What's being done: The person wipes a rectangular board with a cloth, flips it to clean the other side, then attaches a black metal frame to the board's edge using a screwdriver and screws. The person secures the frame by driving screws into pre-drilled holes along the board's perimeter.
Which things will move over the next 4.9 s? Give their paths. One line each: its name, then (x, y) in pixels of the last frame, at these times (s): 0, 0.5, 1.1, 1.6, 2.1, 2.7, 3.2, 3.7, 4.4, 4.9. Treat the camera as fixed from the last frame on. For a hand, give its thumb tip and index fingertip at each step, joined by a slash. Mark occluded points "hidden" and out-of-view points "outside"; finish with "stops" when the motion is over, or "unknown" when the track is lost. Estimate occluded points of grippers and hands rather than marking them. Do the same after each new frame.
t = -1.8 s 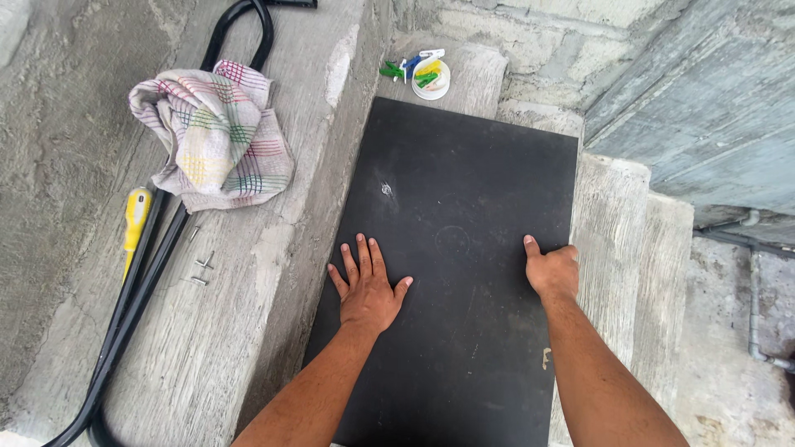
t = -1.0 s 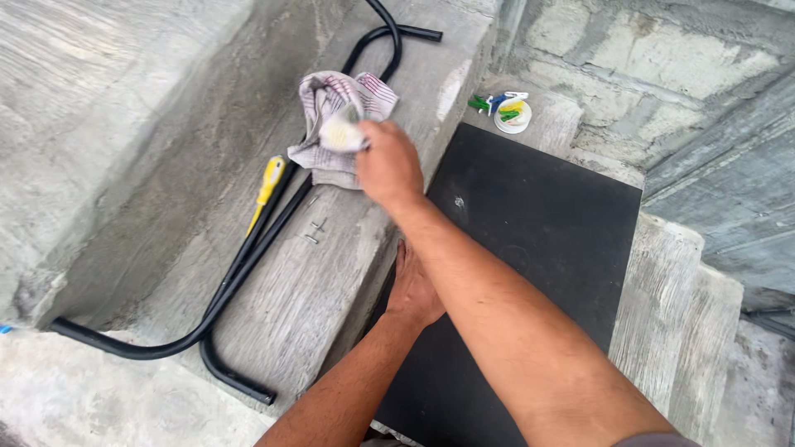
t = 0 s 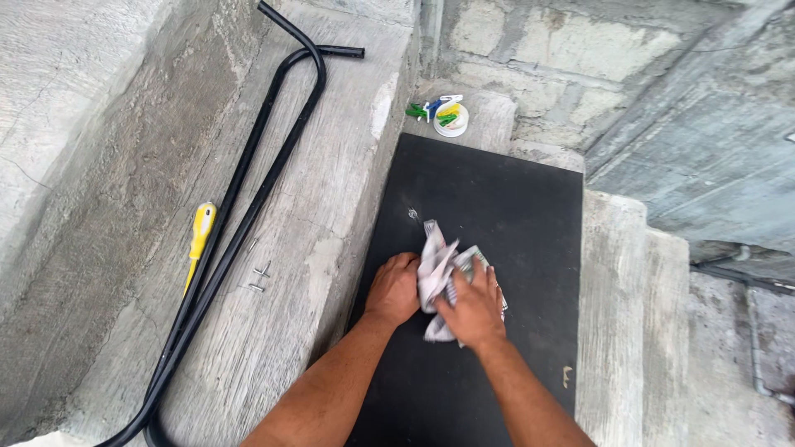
checked cloth: (447, 276) (498, 223) (491, 178) (432, 206) (513, 235) (543, 242) (514, 307) (441, 391) (429, 315) (424, 243)
left hand: (421, 281)/(422, 260) (424, 264)/(414, 232) (422, 265)/(413, 233) (422, 264)/(413, 233) (421, 263)/(412, 231) (423, 268)/(413, 235) (419, 265)/(409, 234) (420, 285)/(405, 248) (422, 283)/(408, 271) (401, 242)/(390, 222)
right hand: (437, 302)/(453, 267) (482, 239)/(496, 218) (476, 177)/(493, 166) (437, 222)/(442, 203) (501, 256)/(516, 231) (545, 267)/(561, 248) (519, 328)/(532, 304) (452, 423)/(452, 385) (409, 333)/(414, 290) (405, 250)/(404, 231)

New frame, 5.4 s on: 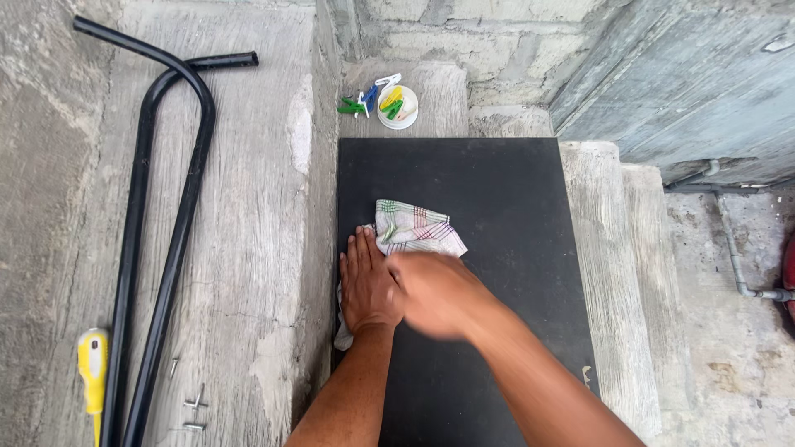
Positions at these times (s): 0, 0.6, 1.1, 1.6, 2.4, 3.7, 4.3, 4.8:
checked cloth: (410, 236) (413, 248) (408, 271) (403, 261) (415, 195) (440, 295) (493, 357) (499, 410)
left hand: (395, 263)/(363, 225) (395, 264)/(371, 223) (388, 287)/(381, 248) (396, 290)/(361, 248) (395, 290)/(370, 252) (392, 286)/(373, 249) (389, 287)/(376, 265) (408, 290)/(372, 250)
right hand: (401, 297)/(401, 276) (465, 283)/(482, 252) (400, 269)/(404, 227) (403, 261)/(379, 237) (420, 176)/(425, 146) (432, 290)/(440, 251) (500, 349)/(521, 318) (505, 410)/(525, 375)

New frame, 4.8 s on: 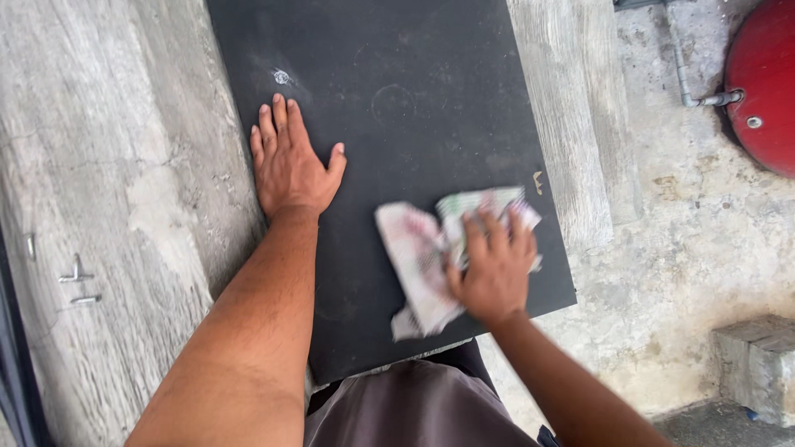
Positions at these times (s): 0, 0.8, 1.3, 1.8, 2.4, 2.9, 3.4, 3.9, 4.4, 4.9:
checked cloth: (445, 255) (510, 337) (463, 351) (454, 283) (460, 48) outside outside (186, 210) (329, 398) (454, 421)
left hand: (337, 147)/(286, 103) (344, 167)/(308, 125) (348, 178)/(316, 135) (350, 184)/(319, 140) (333, 167)/(305, 124) (333, 166)/(308, 126) (337, 165)/(322, 167) (383, 252)/(371, 251) (404, 334)/(383, 316) (332, 280)/(324, 267)
right hand: (450, 254)/(468, 216) (480, 298)/(495, 259) (436, 299)/(448, 253) (441, 271)/(451, 228) (463, 100)/(490, 62) (288, 61)/(272, 18) (276, 96)/(251, 59) (314, 200)/(285, 173) (331, 247)/(290, 221) (395, 301)/(355, 285)

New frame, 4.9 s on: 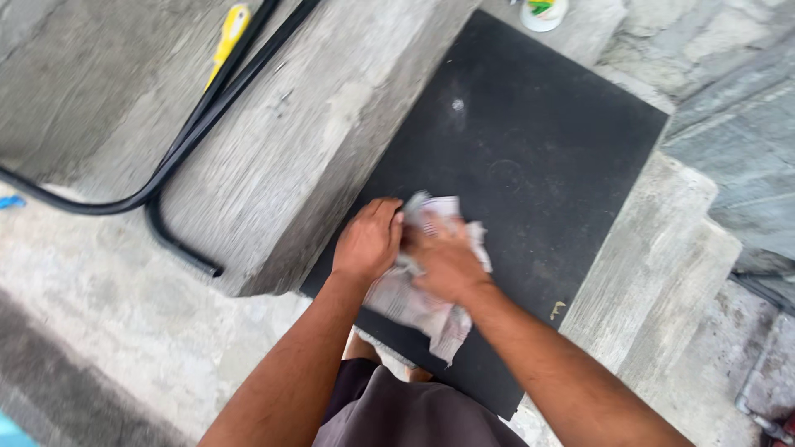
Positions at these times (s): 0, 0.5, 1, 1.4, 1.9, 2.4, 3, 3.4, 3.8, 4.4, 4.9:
checked cloth: (425, 279) (571, 269) (634, 298) stops
black rectangular board with beige underside: (494, 211) (494, 211) (489, 202) (489, 199) (520, 212) (633, 248) (695, 364) (621, 275) (514, 208) (485, 203) (485, 196)
left hand: (397, 216)/(397, 207) (418, 248)/(397, 207) (394, 244)/(360, 207) (396, 229)/(359, 192) (447, 234)/(434, 223) (664, 343)/(672, 310) outside/(760, 398) (450, 193)/(431, 198) (384, 168)/(367, 170) (382, 165)/(361, 169) (383, 173)/(359, 168)
right hand: (420, 278)/(402, 245) (608, 277)/(614, 284) (575, 284)/(558, 294) (572, 279)/(548, 293) (598, 299)/(575, 311) (636, 275)/(597, 277) outside outside (632, 266)/(633, 257) (577, 246)/(582, 240) (574, 242)/(576, 233)

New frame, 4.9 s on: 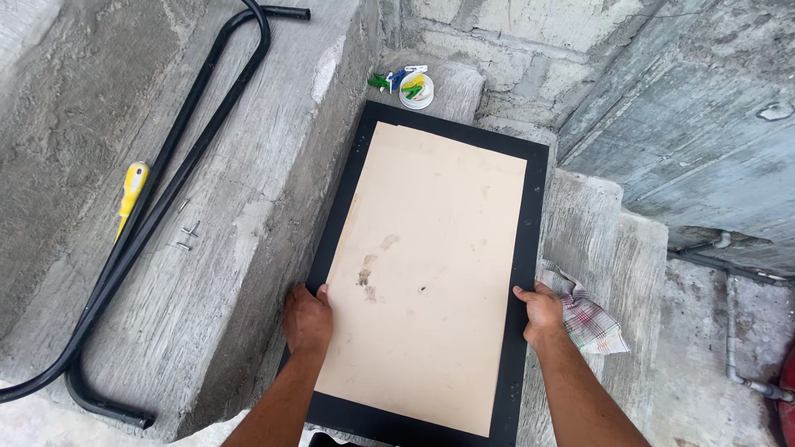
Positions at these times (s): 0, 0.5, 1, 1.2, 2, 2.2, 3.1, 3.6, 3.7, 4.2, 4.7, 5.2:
checked cloth: (586, 318) (586, 318) (586, 318) (586, 318) (586, 318) (586, 318) (586, 318) (586, 318) (586, 318) (586, 318) (616, 315) (558, 236)
black bent metal tube: (165, 199) (165, 199) (165, 199) (165, 199) (165, 199) (165, 199) (181, 218) (504, 269) (527, 271) (557, 253) (564, 258) (502, 283)
left hand: (324, 284)/(300, 285) (339, 295)/(295, 281) (359, 305)/(319, 283) (393, 315)/(359, 279) (404, 316)/(361, 272) (319, 274)/(304, 241) (168, 235)/(152, 218) (518, 278)/(509, 262) (542, 284)/(531, 269) (571, 264)/(562, 262) (572, 267)/(571, 267) (507, 288)/(518, 289)
right hand: (516, 287)/(516, 277) (512, 287)/(512, 280) (516, 287)/(516, 279) (514, 284)/(516, 277) (456, 301)/(474, 275) (381, 271)/(391, 251) (413, 288)/(411, 279) (580, 326)/(572, 324) (576, 338)/(573, 339) (579, 346)/(592, 326) (655, 297)/(654, 296) (522, 234)/(589, 213)

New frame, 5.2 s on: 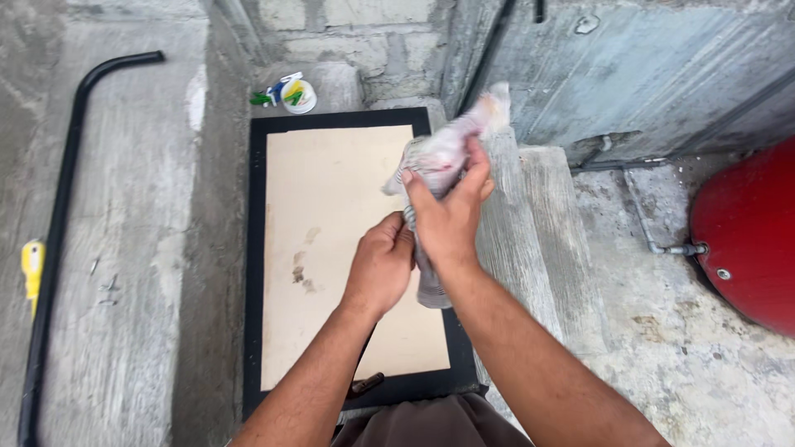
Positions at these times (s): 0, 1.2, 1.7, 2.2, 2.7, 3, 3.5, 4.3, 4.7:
checked cloth: (441, 168) (419, 178) (391, 179) (354, 259) (326, 197) (49, 81) (90, 110) (90, 110) hidden
black bent metal tube: (410, 223) (362, 271) (355, 201) (247, 164) (47, 196) outside (133, 215) (310, 220) (288, 228)
left hand: (410, 224)/(423, 224) (349, 299)/(344, 311) (331, 183)/(343, 201) (236, 150)/(246, 150) (3, 199)/(29, 190) outside (106, 269)/(81, 240) (300, 337)/(285, 311) (299, 331)/(274, 306)
right hand: (410, 173)/(461, 141) (428, 125)/(419, 147) (345, 200)/(376, 171) (313, 310)/(323, 274) (231, 242)/(230, 182) outside (68, 214)/(91, 199) (306, 222)/(313, 221) (286, 224)/(293, 222)

